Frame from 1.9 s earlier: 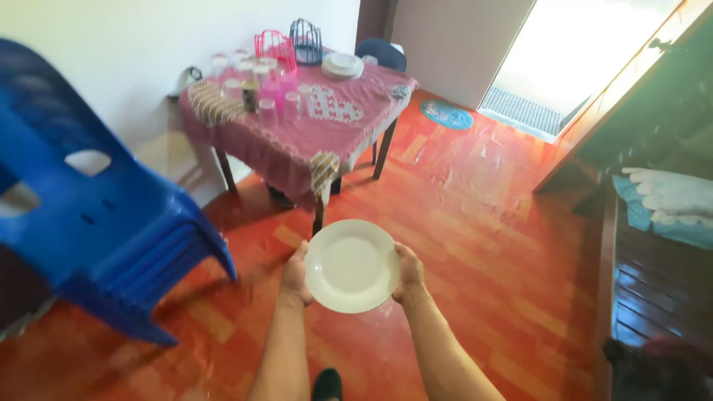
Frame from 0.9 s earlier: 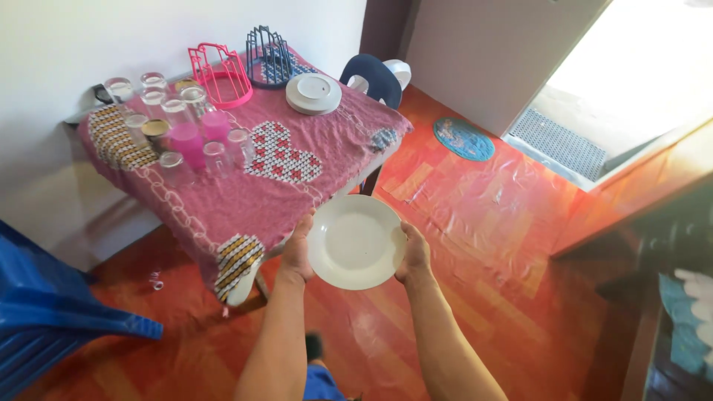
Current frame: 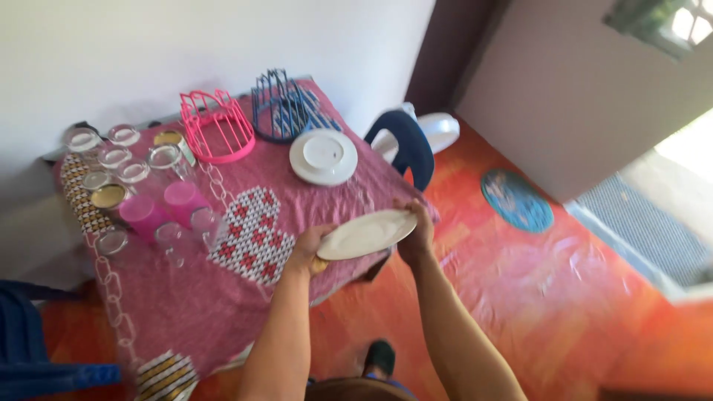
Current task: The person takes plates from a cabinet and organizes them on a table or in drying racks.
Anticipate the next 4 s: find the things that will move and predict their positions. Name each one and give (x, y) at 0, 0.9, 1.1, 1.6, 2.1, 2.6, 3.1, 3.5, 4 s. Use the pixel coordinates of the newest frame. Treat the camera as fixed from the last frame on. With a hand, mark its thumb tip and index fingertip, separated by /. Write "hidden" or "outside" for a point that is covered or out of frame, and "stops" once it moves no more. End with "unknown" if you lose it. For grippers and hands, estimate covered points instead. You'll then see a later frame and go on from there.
plain white plate: (367, 234) (338, 148) (335, 142) (334, 147) (335, 147) (333, 140) stops
left hand: (333, 226)/(349, 228) (310, 155)/(316, 163) (311, 152)/(313, 157) (316, 159)/(312, 167) (316, 159)/(312, 169) (306, 147)/(301, 157) (306, 187)/(299, 195) (284, 257)/(275, 265) outside
right hand: (417, 203)/(406, 205) (367, 142)/(365, 141) (362, 134)/(361, 131) (359, 135)/(361, 134) (358, 135)/(361, 136) (345, 119)/(351, 117) (343, 145)/(339, 149) (309, 199)/(306, 203) outside

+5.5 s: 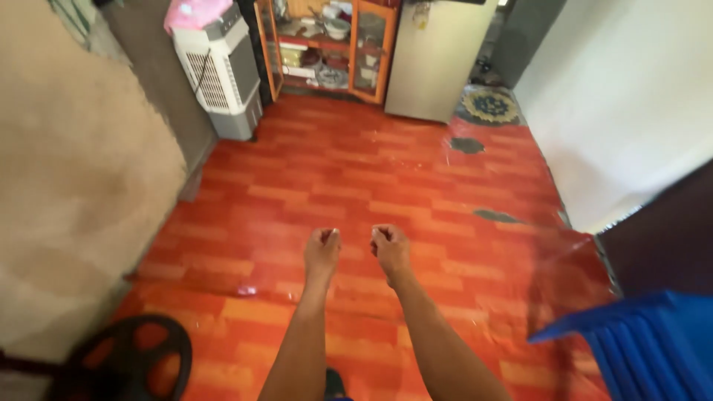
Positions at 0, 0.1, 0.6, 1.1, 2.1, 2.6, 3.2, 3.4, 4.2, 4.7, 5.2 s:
bird and flower patterned plate: (332, 77) (332, 77) (332, 77) (332, 77) (332, 77) (332, 77) (332, 77) (332, 77) (332, 77) (332, 77) (310, 76)
left hand: (335, 231)/(335, 236) (327, 204)/(328, 210) (302, 102)/(302, 108) (278, 42)/(279, 48) outside/(272, 5) outside/(271, 9) (281, 16)/(280, 21) (284, 15)/(282, 20) (303, 78)/(300, 81) (304, 91)/(303, 97) (303, 91)/(304, 94)
right hand: (376, 229)/(372, 230) (369, 208)/(365, 209) (331, 101)/(329, 103) (305, 40)/(304, 43) (295, 5)/(295, 8) outside/(296, 3) (305, 8)/(305, 11) (307, 12)/(307, 15) (319, 67)/(317, 67) (322, 90)/(328, 90) (316, 88)/(325, 87)

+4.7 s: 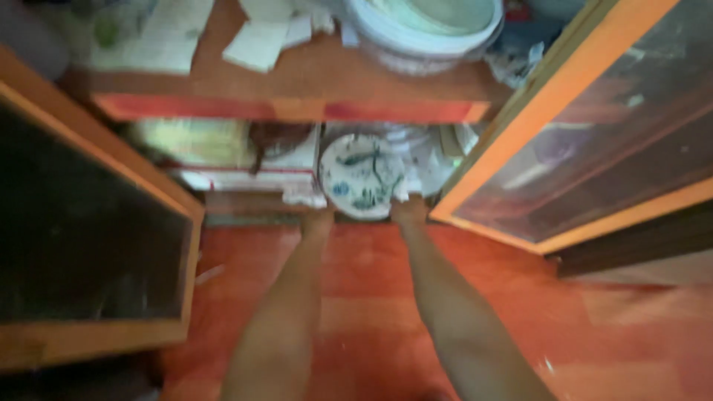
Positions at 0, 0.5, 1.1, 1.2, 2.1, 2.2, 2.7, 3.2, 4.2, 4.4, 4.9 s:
bird and flower patterned plate: (362, 175) (361, 178) (357, 189) (354, 190) (356, 246) (357, 250) (409, 330) outside hidden hidden hidden
left hand: (334, 205)/(330, 218) (332, 209)/(336, 217) (318, 206)/(325, 213) (304, 196)/(321, 206) (305, 215)/(320, 199) (301, 226)/(318, 202) (284, 270)/(354, 250) unknown
right hand: (393, 198)/(411, 195) (378, 203)/(404, 192) (399, 194)/(399, 184) (397, 190)/(394, 179) (398, 207)/(388, 203) (405, 211)/(394, 205) (531, 275)/(491, 271) unknown

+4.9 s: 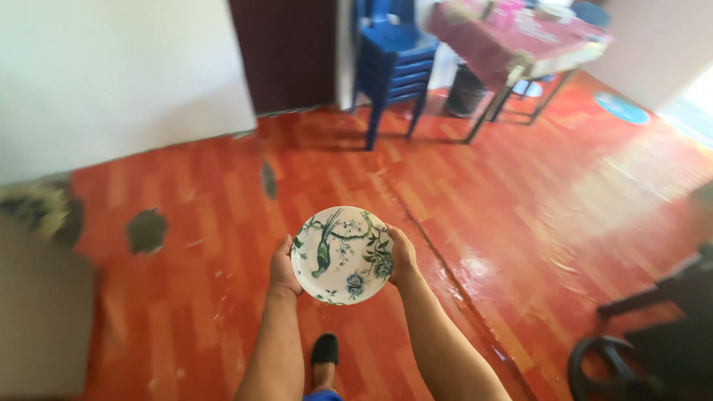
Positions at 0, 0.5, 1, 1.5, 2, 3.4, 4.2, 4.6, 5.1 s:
bird and flower patterned plate: (342, 255) (417, 203) (490, 154) (536, 112) (584, 80) (610, 22) (597, 19) stops
left hand: (287, 235)/(308, 234) (381, 174)/(399, 181) (455, 134)/(469, 138) (509, 100)/(522, 105) (557, 68)/(568, 72) (583, 30)/(584, 33) (580, 28)/(575, 35) stops
right hand: (388, 228)/(377, 223) (459, 201)/(446, 195) (527, 156)/(516, 151) (569, 116)/(558, 112) (617, 81)/(606, 78) (627, 15)/(619, 16) (606, 14)/(601, 27) (596, 22)/(597, 28) (594, 22)/(597, 23)

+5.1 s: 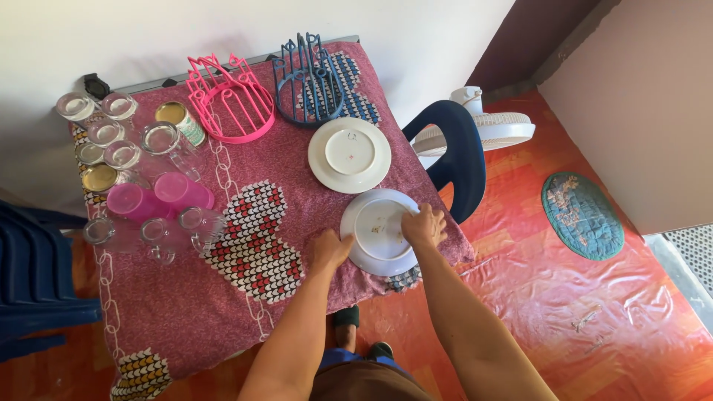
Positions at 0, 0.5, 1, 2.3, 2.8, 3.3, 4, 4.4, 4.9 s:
bird and flower patterned plate: (383, 231) (387, 245) (387, 245) hidden hidden hidden hidden hidden hidden
left hand: (354, 237)/(337, 238) (322, 211)/(318, 217) (255, 294)/(252, 293) outside outside unknown
right hand: (403, 214)/(421, 206) (368, 193)/(369, 193) (297, 245)/(294, 247) outside outside unknown

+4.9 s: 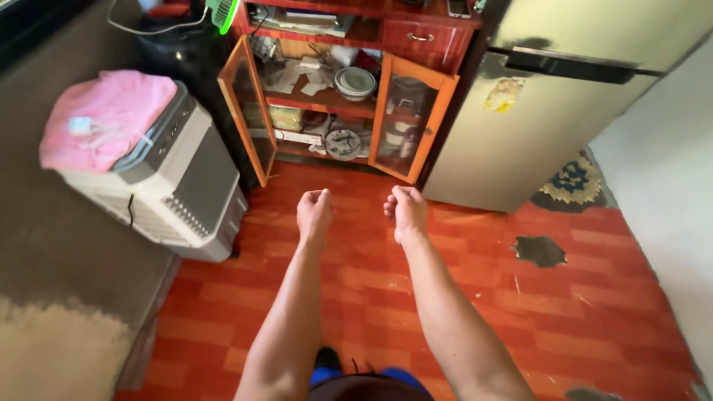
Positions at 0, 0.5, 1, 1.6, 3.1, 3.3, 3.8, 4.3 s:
bird and flower patterned plate: (343, 144) (343, 144) (343, 144) (343, 144) (322, 169) (324, 169) (323, 178) (322, 183)
left hand: (328, 189)/(330, 196) (322, 132)/(323, 139) (311, 114)/(311, 122) (307, 143)/(306, 148) (313, 173)/(311, 174) (311, 172)/(311, 175) (302, 172)/(304, 173) (297, 168)/(303, 169)
right hand: (396, 187)/(397, 191) (377, 125)/(376, 128) (355, 101)/(355, 104) (334, 132)/(335, 134) (329, 168)/(336, 168) (330, 168)/(338, 168) (337, 155)/(336, 159) (340, 162)/(336, 165)

